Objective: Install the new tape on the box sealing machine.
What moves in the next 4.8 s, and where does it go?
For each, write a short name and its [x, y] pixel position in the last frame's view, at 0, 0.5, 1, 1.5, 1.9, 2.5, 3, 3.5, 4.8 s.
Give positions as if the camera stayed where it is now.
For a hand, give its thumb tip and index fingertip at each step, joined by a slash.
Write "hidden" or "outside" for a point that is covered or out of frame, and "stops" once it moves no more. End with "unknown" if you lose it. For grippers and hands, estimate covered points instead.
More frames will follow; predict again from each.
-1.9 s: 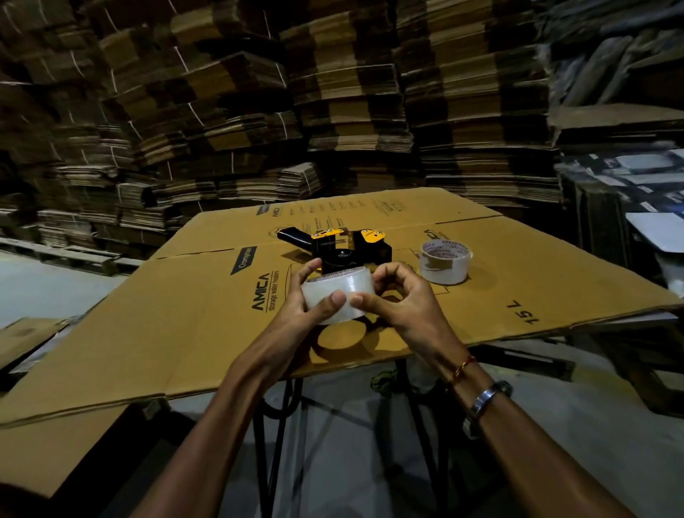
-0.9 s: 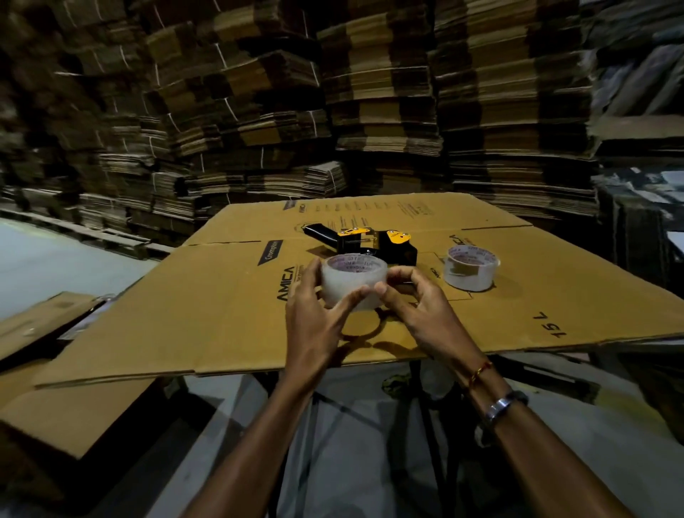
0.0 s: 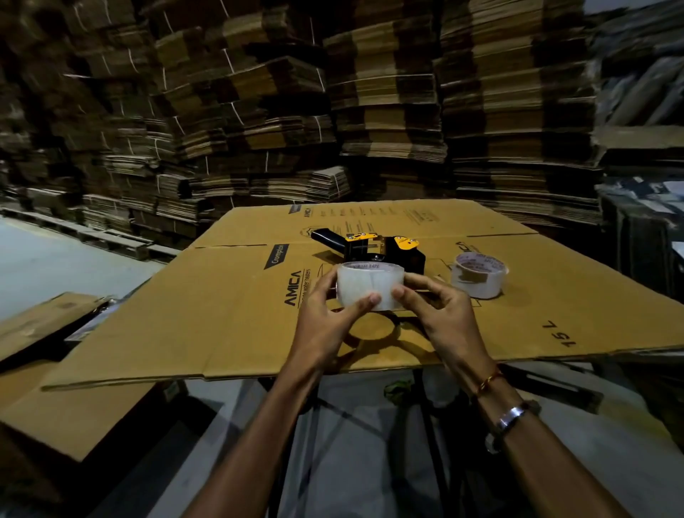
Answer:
full roll of clear tape: [370, 285] [373, 288] [371, 285] [369, 287] [367, 286] [390, 294] [396, 297] stops
left hand: [378, 297]/[347, 265] [384, 313]/[346, 273] [387, 307]/[345, 278] [382, 304]/[344, 281] [382, 304]/[340, 280] [383, 315]/[357, 281] [390, 310]/[369, 305] [368, 307]/[368, 308] [367, 298]/[366, 299]
right hand: [397, 291]/[398, 274] [400, 295]/[404, 278] [384, 304]/[393, 293] [382, 306]/[384, 296] [383, 298]/[392, 286] [406, 279]/[409, 257] [392, 296]/[408, 282] [385, 298]/[407, 288] [391, 298]/[413, 296]

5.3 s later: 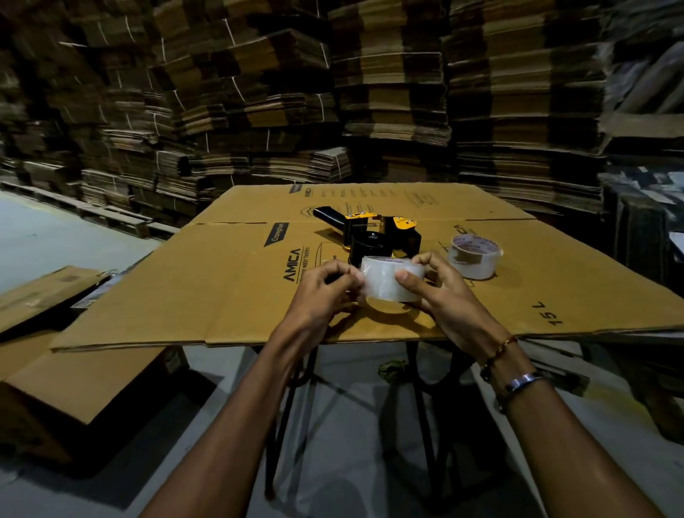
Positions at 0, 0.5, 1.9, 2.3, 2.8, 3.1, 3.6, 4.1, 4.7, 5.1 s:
full roll of clear tape: [392, 279] [388, 280] [396, 227] [418, 229] [412, 259] [406, 271] [404, 273] [403, 279] stops
black and yellow tape dispenser: [373, 234] [373, 234] [356, 227] [364, 240] [364, 253] [362, 254] [365, 253] [364, 252] [372, 245] [368, 246]
left hand: [360, 278]/[363, 282] [353, 275]/[354, 282] [382, 265]/[355, 226] [399, 285]/[369, 249] [396, 319]/[375, 272] [409, 319]/[387, 268] [400, 323]/[385, 271] [402, 322]/[387, 254] [380, 290]/[371, 236] [421, 288]/[394, 241]
right hand: [400, 273]/[410, 273] [392, 278]/[404, 275] [401, 231]/[416, 237] [429, 223]/[430, 225] [398, 285]/[427, 243] [390, 306]/[423, 235] [385, 307]/[415, 244] [385, 316]/[415, 249] stops

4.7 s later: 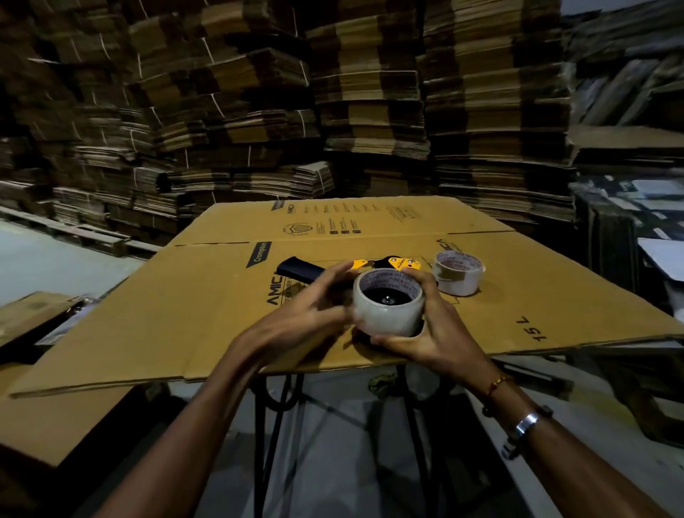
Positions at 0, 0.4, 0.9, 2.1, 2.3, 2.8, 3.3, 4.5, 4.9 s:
full roll of clear tape: [388, 303] [389, 304] [389, 307] [386, 311] [386, 311] [386, 315] [388, 316] [394, 281] [392, 282]
black and yellow tape dispenser: [356, 270] [352, 271] [356, 271] [363, 274] [362, 274] [362, 275] [364, 277] [378, 307] [371, 312]
left hand: [366, 315]/[355, 259] [407, 312]/[378, 262] [408, 321]/[381, 265] [346, 268]/[361, 257] [346, 269]/[360, 259] [345, 268]/[359, 257] [350, 267]/[363, 260] [409, 329]/[373, 297] [339, 284]/[330, 269]
right hand: [370, 343]/[396, 269] [372, 342]/[397, 269] [369, 346]/[398, 274] [368, 350]/[397, 278] [368, 350]/[399, 280] [369, 352]/[401, 283] [370, 350]/[401, 287] [394, 303]/[404, 261] [401, 282]/[405, 252]

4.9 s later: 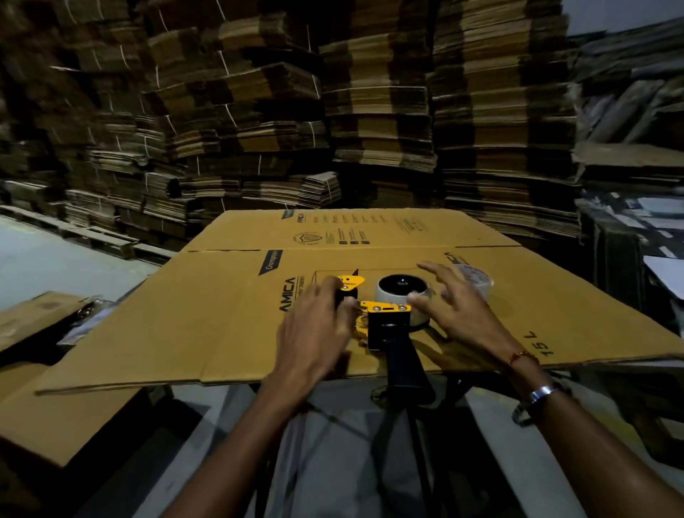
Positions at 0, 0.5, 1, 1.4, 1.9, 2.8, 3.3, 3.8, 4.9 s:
full roll of clear tape: [403, 294] [410, 285] [397, 296] [402, 289] [402, 291] [402, 291] [400, 291] [385, 287] [365, 283]
black and yellow tape dispenser: [383, 323] [367, 324] [380, 323] [385, 325] [385, 325] [385, 326] [381, 322] [377, 321] [375, 313]
left hand: [353, 294]/[344, 279] [332, 325]/[345, 274] [330, 305]/[346, 271] [380, 299]/[373, 288] [377, 310]/[372, 298] [379, 304]/[373, 298] [378, 307]/[372, 300] [372, 307]/[364, 308] [345, 317]/[337, 320]
right hand: [412, 294]/[416, 265] [349, 310]/[355, 299] [418, 265]/[405, 259] [407, 307]/[404, 280] [408, 308]/[405, 281] [410, 308]/[405, 281] [381, 309]/[398, 261] [370, 333]/[395, 271] [387, 315]/[384, 275]

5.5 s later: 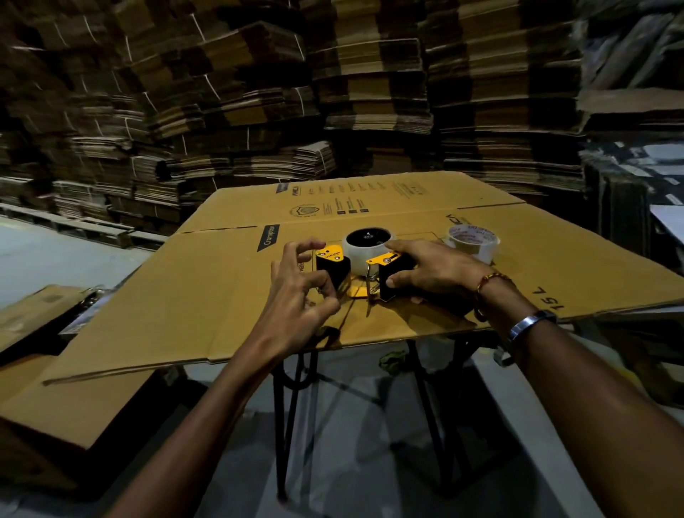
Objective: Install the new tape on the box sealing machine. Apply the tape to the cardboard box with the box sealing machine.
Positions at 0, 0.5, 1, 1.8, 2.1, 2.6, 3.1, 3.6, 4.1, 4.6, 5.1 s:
full roll of clear tape: [369, 248] [368, 248] [367, 246] [363, 243] [362, 243] [361, 243] [361, 243] [355, 242] [354, 242] [353, 240] [360, 231]
black and yellow tape dispenser: [378, 278] [378, 276] [377, 274] [376, 273] [374, 272] [373, 272] [373, 271] [371, 273] [367, 272] [373, 270] [369, 261]
left hand: [337, 300]/[331, 304] [308, 285]/[303, 285] [306, 276]/[315, 277] [302, 266]/[308, 270] [313, 259]/[318, 261] [310, 267]/[313, 270] [307, 270]/[312, 273] [311, 270]/[316, 274] [310, 268]/[316, 271] [310, 267]/[315, 270] [311, 259]/[317, 260]
right hand: [389, 276]/[384, 237] [390, 275]/[382, 240] [392, 275]/[385, 239] [400, 271]/[386, 234] [400, 270]/[385, 233] [392, 265]/[381, 236] [393, 264]/[382, 235] [387, 267]/[378, 237] [378, 266]/[366, 250] [381, 253]/[397, 263] [396, 268]/[379, 255]

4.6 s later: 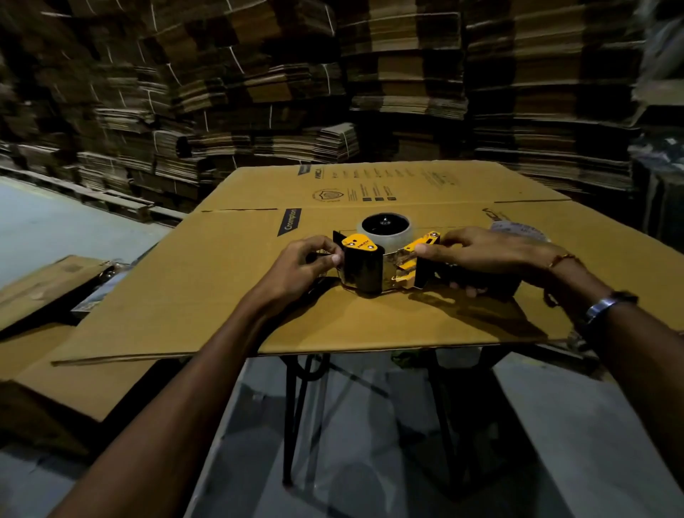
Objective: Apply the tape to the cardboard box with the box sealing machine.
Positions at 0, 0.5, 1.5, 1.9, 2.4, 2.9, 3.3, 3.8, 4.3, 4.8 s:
full roll of clear tape: [386, 232] [393, 222] [472, 181] [458, 224] [419, 262] [422, 295] [416, 274] [410, 250] [431, 294] [469, 301]
black and yellow tape dispenser: [406, 266] [402, 256] [471, 230] [447, 263] [418, 301] [423, 337] [415, 314] [411, 290] [435, 340] [445, 350]
left hand: [335, 258]/[341, 262] [337, 249]/[343, 250] [387, 234]/[398, 238] [379, 266]/[383, 276] [368, 279]/[381, 286] [377, 278]/[400, 279] [365, 292]/[400, 254] [359, 304]/[386, 282] [359, 317]/[392, 298] [397, 315]/[407, 312]
right hand: [420, 249]/[432, 260] [433, 266]/[413, 250] [497, 260]/[489, 218] [463, 322]/[459, 253] [410, 332]/[417, 314] [408, 414]/[411, 330] [423, 384]/[414, 303] [431, 365]/[416, 269] [448, 447]/[439, 313] [470, 438]/[506, 304]

